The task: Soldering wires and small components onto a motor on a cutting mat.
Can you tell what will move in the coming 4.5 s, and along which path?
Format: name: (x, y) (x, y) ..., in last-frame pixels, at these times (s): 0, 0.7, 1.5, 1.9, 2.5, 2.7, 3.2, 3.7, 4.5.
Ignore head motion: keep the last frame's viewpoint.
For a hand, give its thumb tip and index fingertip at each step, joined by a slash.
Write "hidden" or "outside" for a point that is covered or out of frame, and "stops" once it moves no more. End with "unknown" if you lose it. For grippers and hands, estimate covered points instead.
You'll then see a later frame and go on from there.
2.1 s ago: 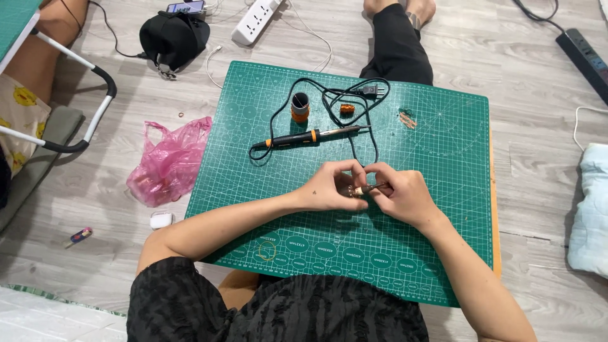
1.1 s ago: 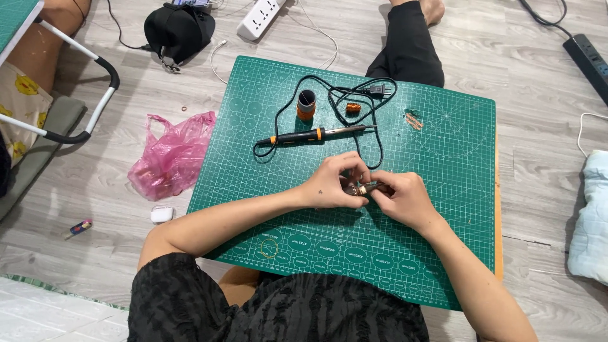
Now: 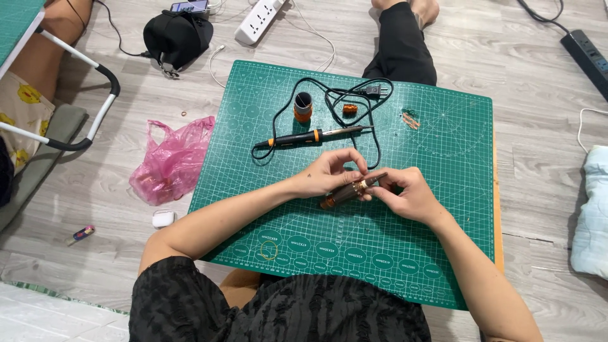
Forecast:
brown and copper motor rotor with metal shaft: (350, 192) (351, 185) (352, 182) (353, 176) (355, 172) (353, 173) (353, 166) (355, 174) (356, 174)
left hand: (363, 175)/(368, 170) (368, 194)/(359, 176) (366, 183)/(361, 174) (363, 177)/(364, 166) (363, 170)/(367, 163) (367, 180)/(366, 160) (363, 167)/(364, 154) (357, 164)/(370, 164) (362, 166)/(365, 162)
right hand: (370, 188)/(363, 181) (367, 183)/(366, 180) (372, 181)/(366, 172) (375, 175)/(369, 171) (373, 172)/(369, 166) (374, 171)/(368, 166) (372, 171)/(368, 163) (370, 174)/(369, 166) (369, 177)/(366, 173)

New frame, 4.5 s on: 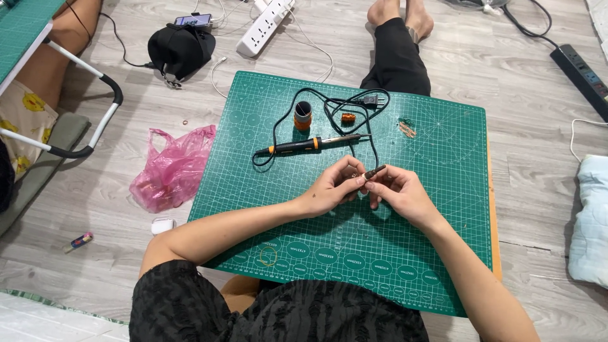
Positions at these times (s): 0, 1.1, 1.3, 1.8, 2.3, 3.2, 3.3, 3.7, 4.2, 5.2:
left hand: (361, 177)/(364, 173) (358, 172)/(361, 175) (359, 176)/(362, 177) (357, 176)/(362, 177) (355, 178)/(357, 173) (365, 189)/(354, 177) (363, 183)/(357, 172) (362, 181)/(359, 177) (365, 202)/(362, 176) (359, 180)/(359, 174)
right hand: (368, 187)/(366, 183) (371, 188)/(367, 182) (372, 189)/(366, 183) (370, 188)/(365, 183) (368, 188)/(358, 178) (366, 190)/(359, 183) (367, 186)/(358, 180) (368, 189)/(361, 169) (367, 187)/(363, 174) (367, 189)/(364, 169)

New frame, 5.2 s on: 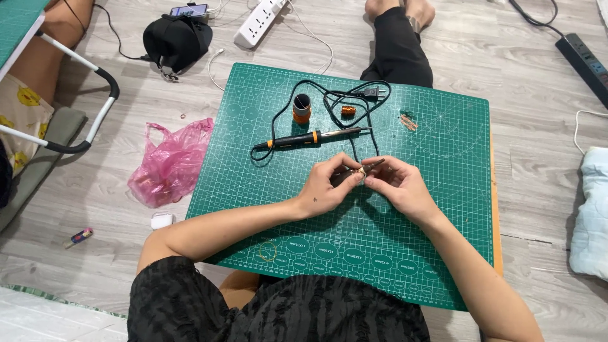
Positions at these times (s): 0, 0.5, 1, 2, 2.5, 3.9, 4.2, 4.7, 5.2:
brown and copper motor rotor with metal shaft: (351, 175) (352, 177) (350, 179) (348, 179) (337, 171) stops
left hand: (359, 174)/(359, 168) (361, 175)/(360, 171) (359, 173)/(362, 176) (359, 167)/(359, 179) (342, 152)/(352, 164) (329, 142)/(334, 149) (335, 146)/(338, 153) (334, 145)/(338, 153) (331, 142)/(335, 149)
right hand: (367, 183)/(364, 162) (368, 185)/(363, 174) (370, 186)/(364, 185) (369, 187)/(364, 186) (364, 183)/(355, 180) (383, 171)/(396, 185) (395, 158)/(406, 168) (398, 160)/(373, 181) (362, 200)/(378, 221)

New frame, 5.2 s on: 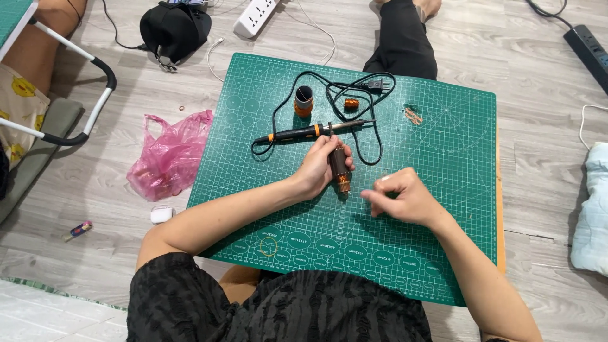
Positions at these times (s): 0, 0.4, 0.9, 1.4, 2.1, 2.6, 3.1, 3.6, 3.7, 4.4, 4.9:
right hand: (365, 193)/(380, 215) (368, 190)/(368, 187) (371, 186)/(368, 179) (355, 211)/(353, 212) (405, 162)/(411, 143) (367, 178)/(364, 179) (362, 192)/(354, 192) (393, 174)/(383, 156) (377, 182)/(366, 166) (372, 182)/(360, 185) (375, 186)/(366, 170)

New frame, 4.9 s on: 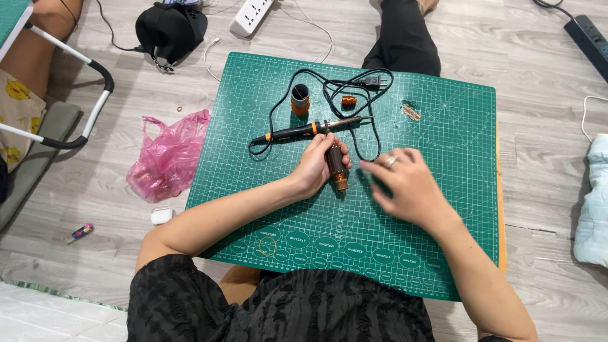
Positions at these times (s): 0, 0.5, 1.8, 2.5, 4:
right hand: (373, 183)/(364, 167) (355, 191)/(357, 195) (359, 176)/(357, 173) (417, 153)/(414, 158) (411, 152)/(412, 155)

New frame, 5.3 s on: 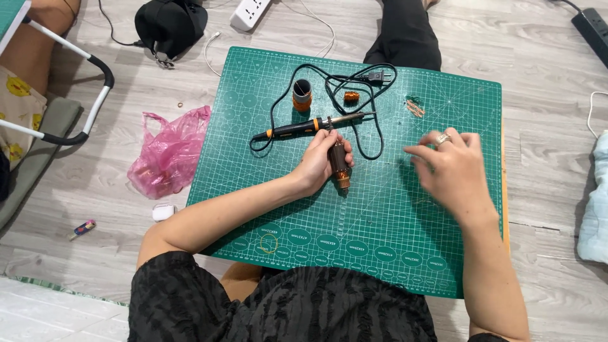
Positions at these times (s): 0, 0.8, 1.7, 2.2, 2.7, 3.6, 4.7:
left hand: (332, 129)/(337, 137) (331, 129)/(338, 137) (328, 127)/(334, 136) (326, 127)/(332, 134) (328, 127)/(334, 135) (341, 134)/(344, 144) (344, 140)/(340, 150)
right hand: (415, 153)/(409, 152) (352, 189)/(355, 185) (356, 206)/(353, 208) (346, 214)/(345, 215) (419, 150)/(416, 152) (549, 149)/(544, 140) (531, 133)/(536, 141)

